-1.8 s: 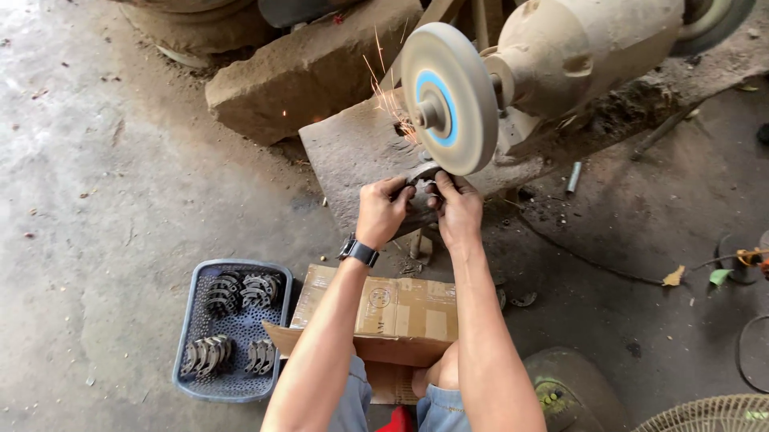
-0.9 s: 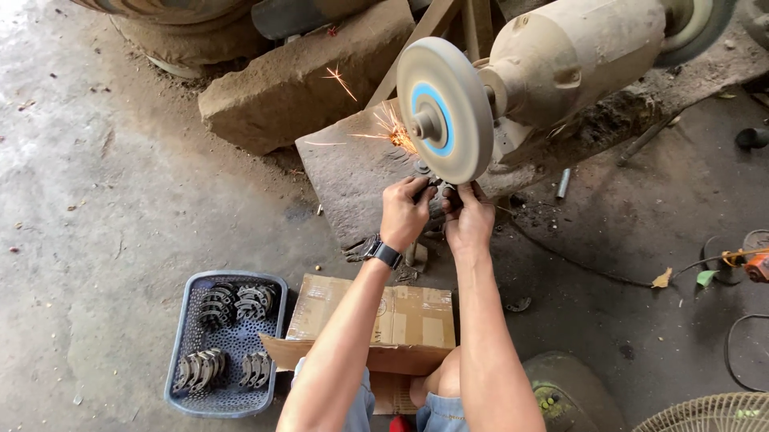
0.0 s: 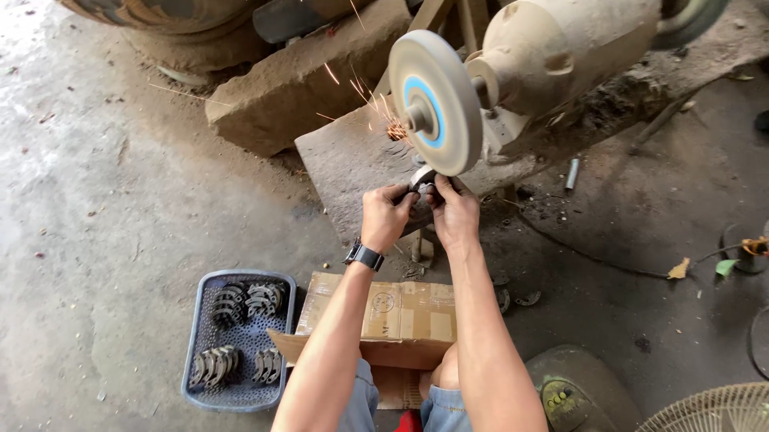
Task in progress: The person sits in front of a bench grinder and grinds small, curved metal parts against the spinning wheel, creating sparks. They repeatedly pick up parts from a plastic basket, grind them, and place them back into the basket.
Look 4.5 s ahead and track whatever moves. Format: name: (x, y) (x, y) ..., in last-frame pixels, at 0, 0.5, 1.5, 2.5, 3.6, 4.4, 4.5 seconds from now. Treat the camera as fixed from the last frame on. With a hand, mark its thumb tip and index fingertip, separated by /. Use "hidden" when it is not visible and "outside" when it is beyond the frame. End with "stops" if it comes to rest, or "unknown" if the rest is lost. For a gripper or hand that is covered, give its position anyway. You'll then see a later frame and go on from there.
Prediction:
curved metal brake shoe: (422, 179) (408, 174) (415, 175) (408, 174) stops
left hand: (414, 196)/(412, 188) (398, 192)/(396, 183) (405, 192)/(401, 183) (388, 188)/(387, 177) (399, 189)/(395, 179) stops
right hand: (441, 175)/(438, 170) (423, 174)/(420, 169) (431, 177)/(429, 171) (422, 181)/(418, 175) (431, 179)/(427, 174) (426, 175)/(423, 170) (425, 175)/(421, 171)

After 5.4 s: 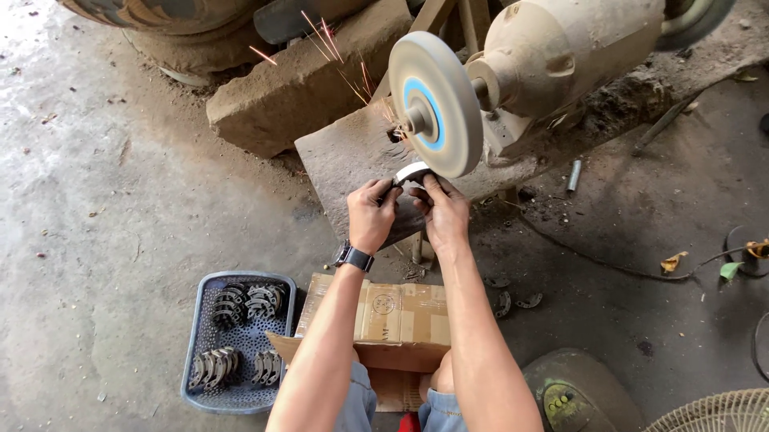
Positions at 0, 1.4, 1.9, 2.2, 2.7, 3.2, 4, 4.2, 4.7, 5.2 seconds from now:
curved metal brake shoe: (411, 173) (439, 182) (438, 184) (447, 180) (440, 182) (435, 177) (443, 178) (428, 174) (434, 179) (424, 179)
left hand: (399, 190)/(395, 179) (423, 190)/(419, 183) (432, 190)/(428, 184) (441, 186)/(436, 180) (435, 186)/(431, 177) (426, 190)/(423, 180) (437, 190)/(434, 180) (412, 193)/(410, 183) (426, 184)/(424, 176) (413, 182)/(411, 174)
right hand: (429, 177)/(424, 172) (457, 183)/(452, 177) (464, 175)/(460, 170) (473, 167)/(467, 163) (464, 169)/(460, 165) (458, 176)/(452, 170) (465, 169)/(462, 163) (441, 176)/(436, 171) (457, 176)/(451, 171) (443, 177)/(439, 170)

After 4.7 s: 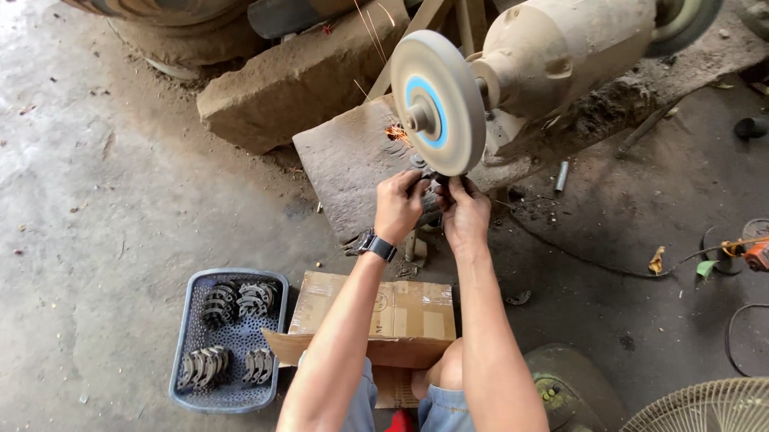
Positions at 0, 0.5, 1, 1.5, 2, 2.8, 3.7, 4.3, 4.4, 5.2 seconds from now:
curved metal brake shoe: (433, 178) (422, 177) (420, 174) (409, 166) (418, 167) (418, 169) (414, 169) (410, 167) stops
left hand: (425, 182)/(423, 175) (412, 180)/(410, 172) (404, 187)/(402, 177) (396, 179)/(394, 170) (400, 181)/(398, 171) (411, 179)/(408, 169) (401, 186)/(400, 175) (399, 184)/(397, 175) (401, 184)/(398, 175) (395, 184)/(391, 175)
right hand: (455, 175)/(449, 170) (441, 175)/(437, 169) (432, 179)/(427, 174) (423, 171)/(419, 164) (429, 173)/(424, 167) (440, 169)/(437, 163) (427, 173)/(424, 170) (426, 172)/(422, 169) (428, 171)/(424, 169) (421, 175)/(418, 169)

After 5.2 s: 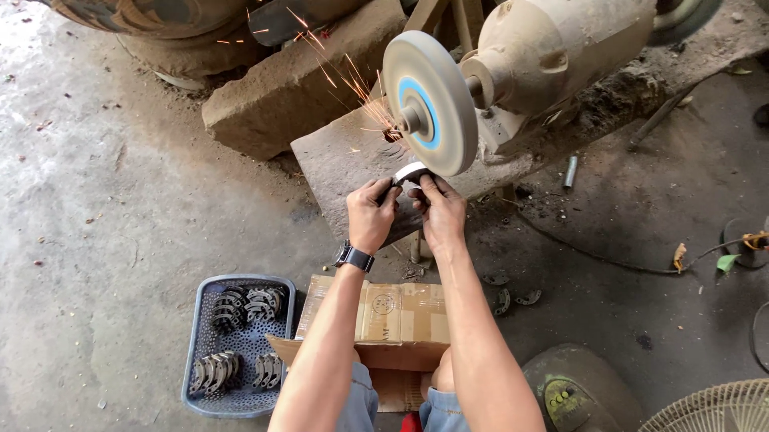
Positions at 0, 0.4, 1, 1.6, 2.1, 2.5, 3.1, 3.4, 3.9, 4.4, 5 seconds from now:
curved metal brake shoe: (408, 173) (401, 174) (407, 179) (406, 173) (398, 172) (429, 184) (446, 180) (430, 182) (416, 182) (429, 179) (411, 180)
left hand: (397, 188)/(393, 179) (390, 188)/(386, 179) (392, 193)/(389, 182) (394, 190)/(391, 181) (381, 187)/(378, 175) (411, 192)/(409, 183) (429, 183)/(428, 177) (420, 192)/(419, 188) (407, 204)/(408, 200) (400, 192)/(410, 172) (389, 194)/(391, 179)
right hand: (424, 178)/(421, 172) (421, 179)/(417, 175) (423, 185)/(419, 178) (422, 178)/(419, 173) (415, 179)/(410, 173) (447, 187)/(442, 183) (463, 185)/(457, 184) (452, 180)/(447, 177) (430, 179)/(424, 175) (447, 184)/(440, 179) (432, 182)/(428, 174)

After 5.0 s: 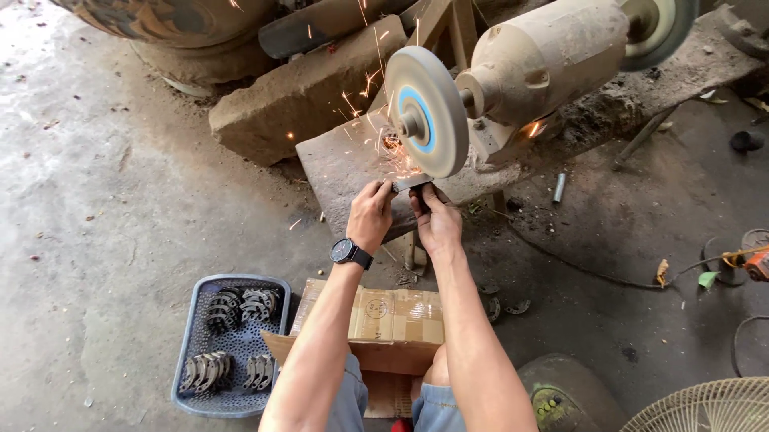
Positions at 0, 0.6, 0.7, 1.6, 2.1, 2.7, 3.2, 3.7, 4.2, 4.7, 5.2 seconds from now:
curved metal brake shoe: (411, 182) (358, 242) (346, 256) (247, 308) (269, 299) (270, 298) (277, 299) (285, 299) stops
curved metal brake shoe: (493, 308) (493, 308) (493, 308) (493, 308) (493, 308) (493, 308) (493, 308) (493, 308) (507, 273) (489, 297) (576, 172)
left hand: (390, 195)/(392, 182) (356, 275)/(357, 261) (347, 290)/(347, 275) (265, 311)/(258, 310) (283, 304)/(279, 305) (289, 300)/(282, 300) (268, 257)/(265, 251) (477, 267)/(478, 248) (504, 276)/(506, 253) (502, 255)/(500, 234) (492, 193)/(482, 179)
right hand: (429, 186)/(426, 179) (371, 223)/(363, 224) (361, 235)/(352, 234) (298, 273)/(295, 265) (310, 268)/(308, 262) (307, 267)/(306, 262) (324, 264)/(323, 263) (512, 235)/(507, 237) (506, 281)/(518, 285) (481, 295)/(482, 298) (570, 174)/(560, 173)

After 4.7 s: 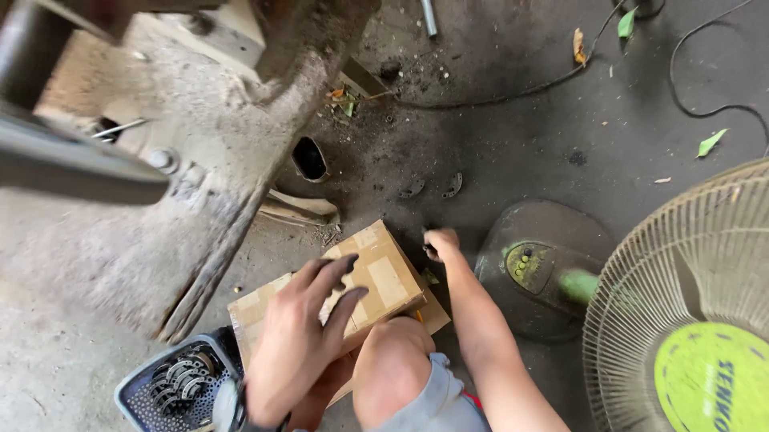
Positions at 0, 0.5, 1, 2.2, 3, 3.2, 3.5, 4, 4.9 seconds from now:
curved metal brake shoe: (430, 244) (248, 301) outside outside outside outside outside outside outside
left hand: (360, 296)/(349, 259) (302, 210)/(286, 186) (246, 219)/(235, 203) (223, 195)/(217, 187) (246, 191)/(238, 184) (233, 200)/(226, 189) (213, 224)/(204, 213) (238, 198)/(228, 186) (211, 224)/(201, 213)
right hand: (425, 238)/(428, 240) (410, 108)/(397, 111) (280, 168)/(273, 146) (294, 158)/(286, 148) (307, 156)/(298, 146) (290, 159)/(283, 147) (269, 179)/(262, 173) (298, 161)/(292, 153) (257, 177)/(248, 167)

